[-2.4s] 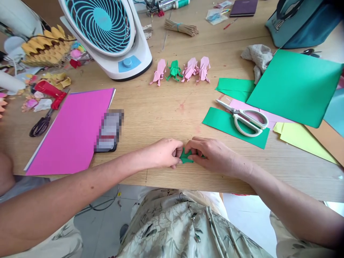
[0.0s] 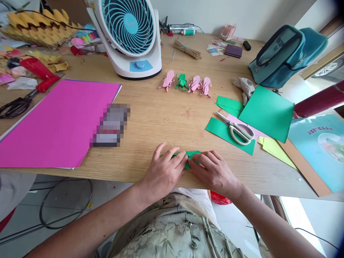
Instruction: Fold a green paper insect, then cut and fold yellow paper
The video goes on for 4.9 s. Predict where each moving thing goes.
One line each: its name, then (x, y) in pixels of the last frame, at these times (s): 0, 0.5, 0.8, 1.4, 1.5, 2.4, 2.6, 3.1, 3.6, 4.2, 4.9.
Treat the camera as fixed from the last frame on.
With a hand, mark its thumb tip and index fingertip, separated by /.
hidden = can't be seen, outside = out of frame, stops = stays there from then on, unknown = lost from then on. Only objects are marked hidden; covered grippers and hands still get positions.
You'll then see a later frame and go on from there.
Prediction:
green diamond-shaped folded paper: (189, 158) (186, 158) (186, 157) (185, 158) (186, 159) (186, 155) (186, 155) (181, 157) (179, 157) (178, 157) (181, 156)
left hand: (183, 168)/(189, 159) (183, 167)/(185, 166) (183, 166)/(184, 167) (178, 158)/(185, 160) (181, 160)/(186, 163) (184, 158)/(185, 162) (183, 159)/(185, 162) (171, 162)/(175, 161) (167, 159)/(168, 162) (163, 158)/(165, 162) (174, 159)/(172, 163)
right hand: (194, 167)/(189, 165) (193, 169)/(188, 167) (194, 170)/(187, 167) (194, 168)/(189, 168) (194, 167)/(189, 167) (193, 160)/(190, 162) (192, 161)/(191, 162) (192, 160)/(192, 162) stops

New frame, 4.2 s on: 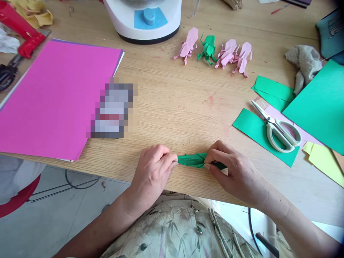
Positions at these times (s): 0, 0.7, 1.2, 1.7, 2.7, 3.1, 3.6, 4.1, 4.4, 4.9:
left hand: (174, 160)/(176, 164) (187, 161)/(185, 166) (189, 162)/(184, 166) (188, 162)/(183, 166) (180, 160)/(179, 167) (185, 161)/(178, 164) (185, 160)/(179, 164) (173, 160)/(174, 164) stops
right hand: (210, 165)/(210, 171) (209, 163)/(211, 169) (209, 165)/(209, 168) (208, 163)/(210, 167) (208, 162)/(208, 160) (207, 161)/(207, 160) (199, 161)/(203, 162) (199, 160)/(203, 162) (199, 161)/(203, 163) (196, 161)/(203, 163)

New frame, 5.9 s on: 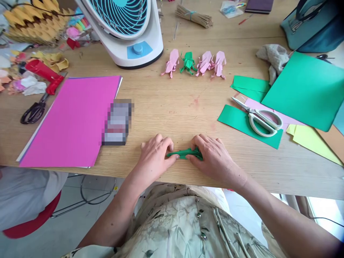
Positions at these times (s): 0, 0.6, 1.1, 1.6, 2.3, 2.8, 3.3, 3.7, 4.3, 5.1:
green diamond-shaped folded paper: (184, 153) (195, 154) (196, 154) (195, 153) (194, 153) (190, 153) (189, 153) (190, 154) (194, 153) (202, 153)
left hand: (175, 154)/(171, 152) (188, 163)/(198, 150) (192, 158)/(195, 156) (184, 152)/(191, 144) (190, 141)/(190, 122) (171, 141)/(172, 135) (175, 155)/(175, 157) (176, 153)/(180, 156) (192, 155)/(186, 157) (192, 154)/(197, 153)
right hand: (189, 155)/(194, 152) (190, 153)/(194, 151) (202, 155)/(199, 153) (203, 152)/(199, 151) (202, 153)/(196, 148) (202, 152)/(195, 146) (201, 152)/(194, 148) (201, 152)/(193, 147) (203, 152)/(195, 148) (216, 160)/(213, 161)

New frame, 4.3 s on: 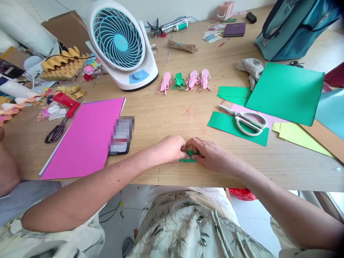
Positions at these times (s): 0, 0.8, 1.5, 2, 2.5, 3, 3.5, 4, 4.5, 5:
green diamond-shaped folded paper: (189, 156) (196, 155) (198, 155) (198, 156) (197, 155) (196, 155) (196, 155) (195, 155) stops
left hand: (187, 158)/(182, 161) (187, 158)/(191, 156) (189, 155)/(188, 160) (189, 156)/(189, 159) (190, 156)/(188, 159) (190, 157)/(189, 158) (188, 157)/(190, 157) (188, 159)/(192, 157) (189, 159)/(192, 159) (189, 159)/(192, 159)
right hand: (196, 155)/(189, 152) (208, 161)/(205, 162) (207, 170)/(198, 162) (203, 176)/(193, 162) (205, 179)/(199, 164) (207, 156)/(201, 155) (203, 150)/(202, 155) (202, 148)/(202, 154) (202, 147)/(202, 151) (206, 163)/(194, 152)

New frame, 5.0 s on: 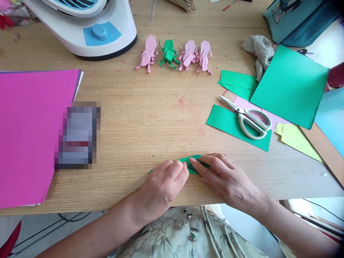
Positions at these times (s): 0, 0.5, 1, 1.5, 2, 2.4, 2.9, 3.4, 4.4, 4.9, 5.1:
green diamond-shaped folded paper: (189, 164) (191, 164) (192, 164) (192, 165) (190, 164) (193, 164) (192, 165) (193, 165) (194, 170) (206, 167) (199, 166)
left hand: (184, 173)/(186, 171) (183, 172)/(186, 169) (184, 173)/(186, 173) (182, 172)/(186, 170) (184, 173)/(186, 172) (183, 172)/(184, 174) (183, 172)/(183, 176) (182, 166)/(183, 170) (179, 168)/(186, 161) (192, 170)/(192, 172) (203, 169)/(195, 157)
right hand: (205, 177)/(190, 163) (208, 173)/(195, 162) (204, 157)/(200, 160) (202, 155)/(199, 158) (202, 173)/(192, 159) (209, 171)/(199, 154) (203, 172)/(195, 156) (214, 175)/(200, 163) (205, 180)/(201, 161) (197, 182)/(195, 169) (198, 164)/(201, 159)

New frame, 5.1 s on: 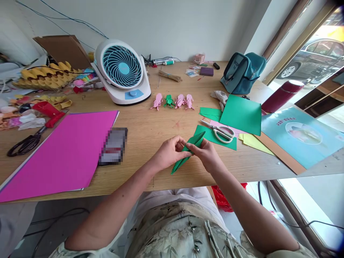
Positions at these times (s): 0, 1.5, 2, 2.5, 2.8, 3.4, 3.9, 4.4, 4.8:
green diamond-shaped folded paper: (188, 151) (177, 135) (177, 136) (175, 136) (176, 136) (174, 141) (177, 151) (173, 141) (170, 133)
left hand: (191, 154)/(186, 149) (182, 137)/(181, 139) (182, 137)/(180, 141) (182, 137)/(177, 144) (183, 137)/(179, 145) (168, 126)/(158, 139) (177, 143)/(179, 141) unknown
right hand: (185, 145)/(189, 148) (180, 139)/(180, 141) (178, 139)/(180, 148) (178, 142)/(180, 150) (179, 141)/(183, 150) (177, 146)/(182, 154) (181, 153)/(189, 157) (178, 135)/(178, 131) (176, 119)/(178, 118)

